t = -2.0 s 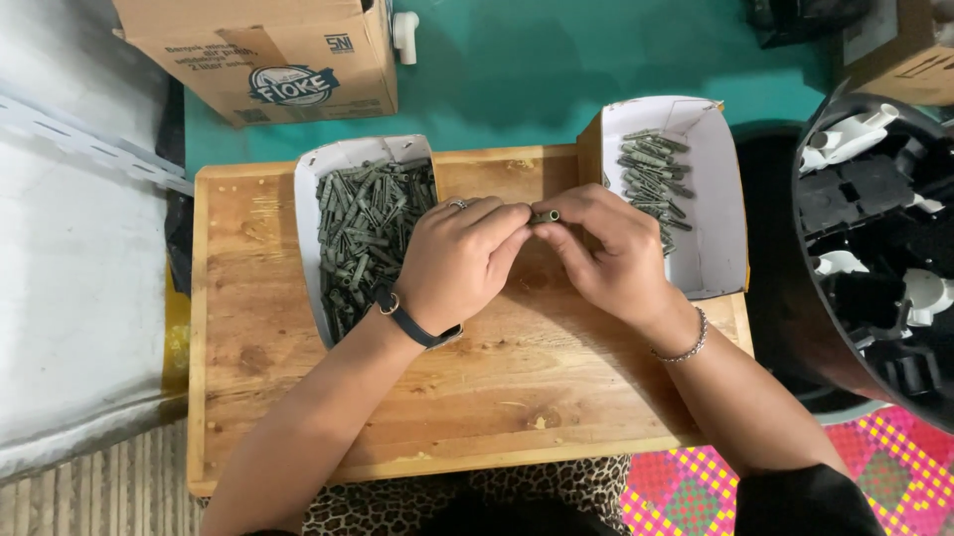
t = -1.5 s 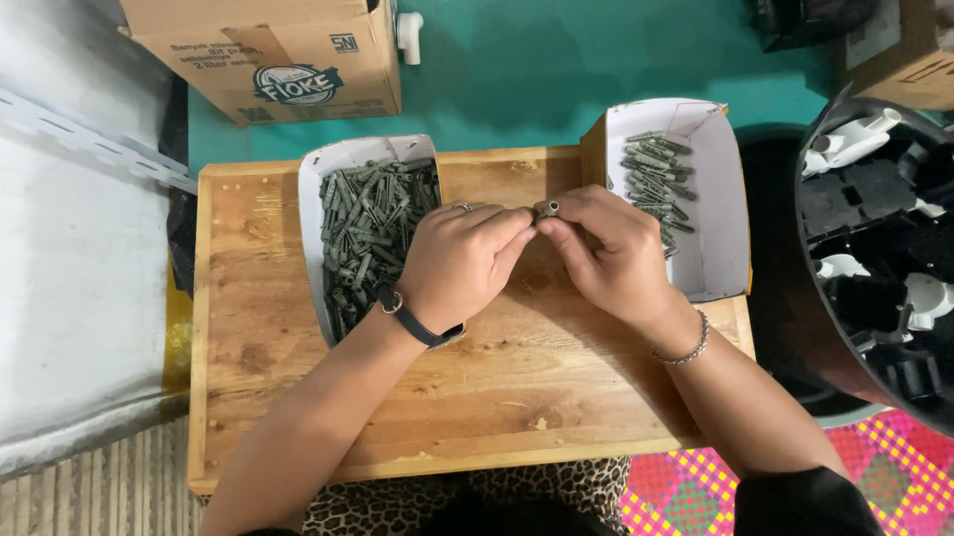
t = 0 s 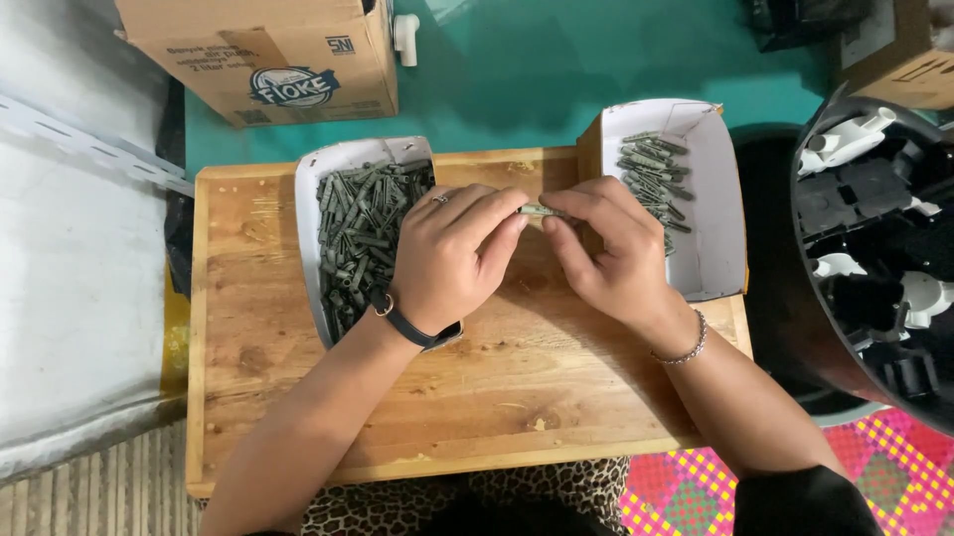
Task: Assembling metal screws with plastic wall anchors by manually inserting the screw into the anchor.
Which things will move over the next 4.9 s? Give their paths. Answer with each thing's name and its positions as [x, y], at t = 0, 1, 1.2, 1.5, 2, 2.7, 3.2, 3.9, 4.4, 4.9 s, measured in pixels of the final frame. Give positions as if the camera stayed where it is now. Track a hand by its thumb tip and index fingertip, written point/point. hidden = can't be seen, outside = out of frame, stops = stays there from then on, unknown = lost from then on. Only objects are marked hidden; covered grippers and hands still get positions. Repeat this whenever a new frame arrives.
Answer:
grey-green plastic wall anchor: [537, 210] [539, 208] [539, 208] [539, 208] [533, 207] [566, 197] [680, 153] hidden hidden hidden
left hand: [520, 211]/[533, 191] [519, 209]/[526, 197] [519, 210]/[525, 196] [519, 209]/[525, 198] [517, 212]/[522, 202] [546, 203]/[540, 207] [649, 174]/[648, 177] [632, 175]/[627, 192] [615, 186]/[615, 181] [378, 246]/[364, 203]
right hand: [551, 213]/[546, 198] [555, 209]/[552, 197] [554, 210]/[551, 198] [557, 208]/[550, 199] [555, 210]/[549, 202] [588, 198]/[582, 189] [699, 176]/[699, 174] [664, 205]/[665, 204] [670, 173]/[663, 169] [405, 226]/[382, 214]

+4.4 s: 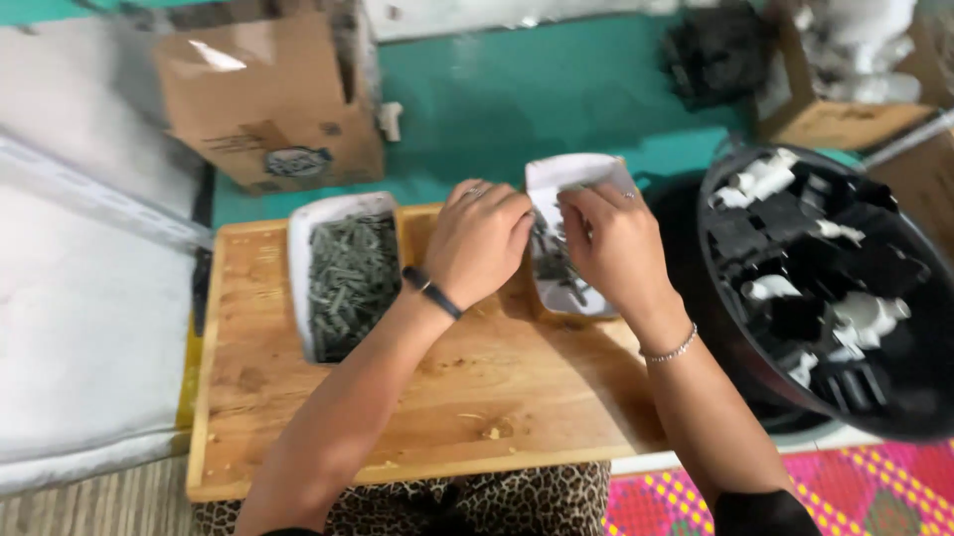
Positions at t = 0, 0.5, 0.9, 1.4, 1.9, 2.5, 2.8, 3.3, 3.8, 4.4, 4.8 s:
grey-green plastic wall anchor: hidden hidden hidden hidden [341, 265] [344, 258] [346, 254] [370, 233] [441, 242] [462, 242] [461, 246]
left hand: [526, 219]/[527, 215] [350, 278]/[340, 244] [353, 280]/[351, 260] [343, 258]/[348, 247] [341, 270]/[341, 236] [337, 268]/[341, 240] [339, 261]/[342, 259] [351, 240]/[368, 240] [444, 245]/[440, 248] [448, 249]/[455, 241] [448, 249]/[457, 245]
right hand: [569, 207]/[564, 205] [368, 258]/[350, 250] [379, 279]/[373, 259] [363, 272]/[358, 265] [356, 262]/[347, 259] [347, 262]/[343, 253] [342, 258]/[344, 250] [372, 242]/[371, 233] [451, 253]/[449, 240] [481, 244]/[477, 237] [478, 250]/[479, 245]

